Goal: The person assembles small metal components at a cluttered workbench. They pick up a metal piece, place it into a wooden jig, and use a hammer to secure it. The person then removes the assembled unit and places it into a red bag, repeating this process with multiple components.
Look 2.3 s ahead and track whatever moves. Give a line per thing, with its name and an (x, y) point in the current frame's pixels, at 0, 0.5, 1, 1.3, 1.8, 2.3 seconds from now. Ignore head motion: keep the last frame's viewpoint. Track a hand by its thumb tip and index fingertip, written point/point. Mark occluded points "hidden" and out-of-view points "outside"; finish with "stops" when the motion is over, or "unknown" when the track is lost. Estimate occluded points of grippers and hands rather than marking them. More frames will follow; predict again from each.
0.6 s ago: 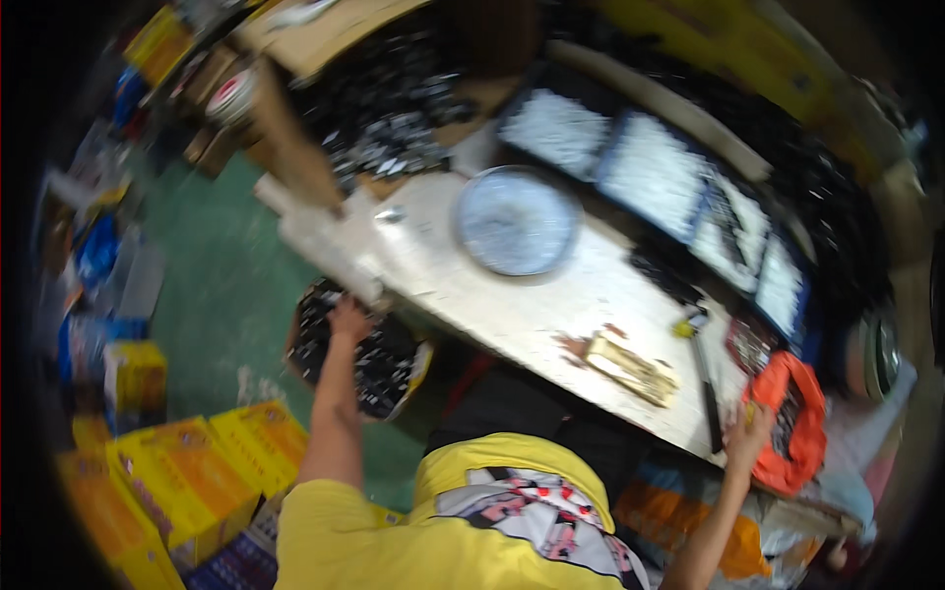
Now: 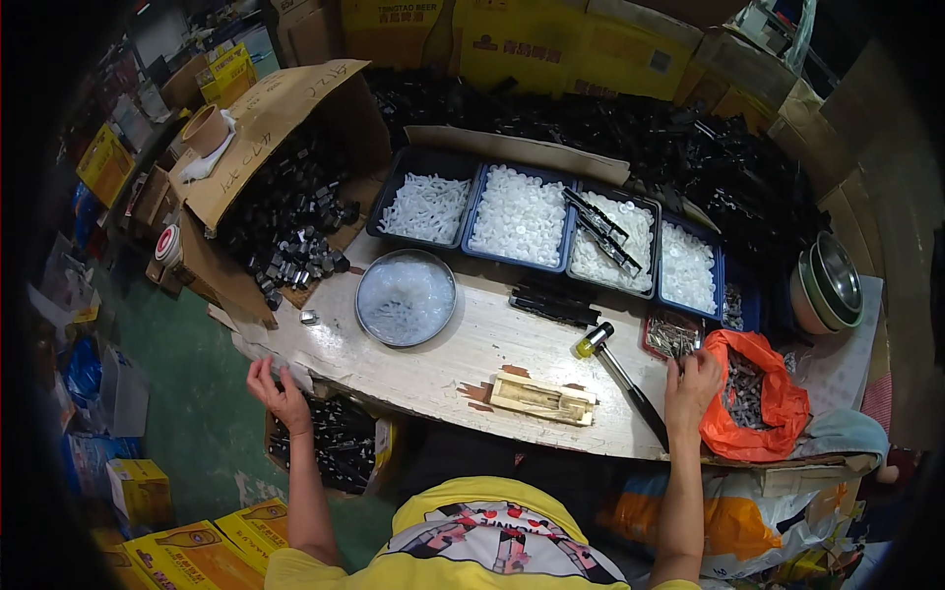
small shiny metal cap: (309, 317) (309, 312) (317, 327) (343, 334) (467, 379) (500, 388)
long black metal component: (558, 307) (563, 307) (602, 397) (550, 415) (527, 396) (536, 396)
left hand: (282, 368)/(271, 357) (320, 317)/(308, 298) (330, 332)/(320, 318) (352, 343)/(344, 332) (473, 392)/(470, 375) (498, 402)/(506, 380)
right hand: (670, 362)/(681, 360) (594, 319)/(591, 304) (615, 381)/(598, 378) (528, 390)/(512, 381) (520, 398)/(517, 372) (544, 397)/(549, 367)

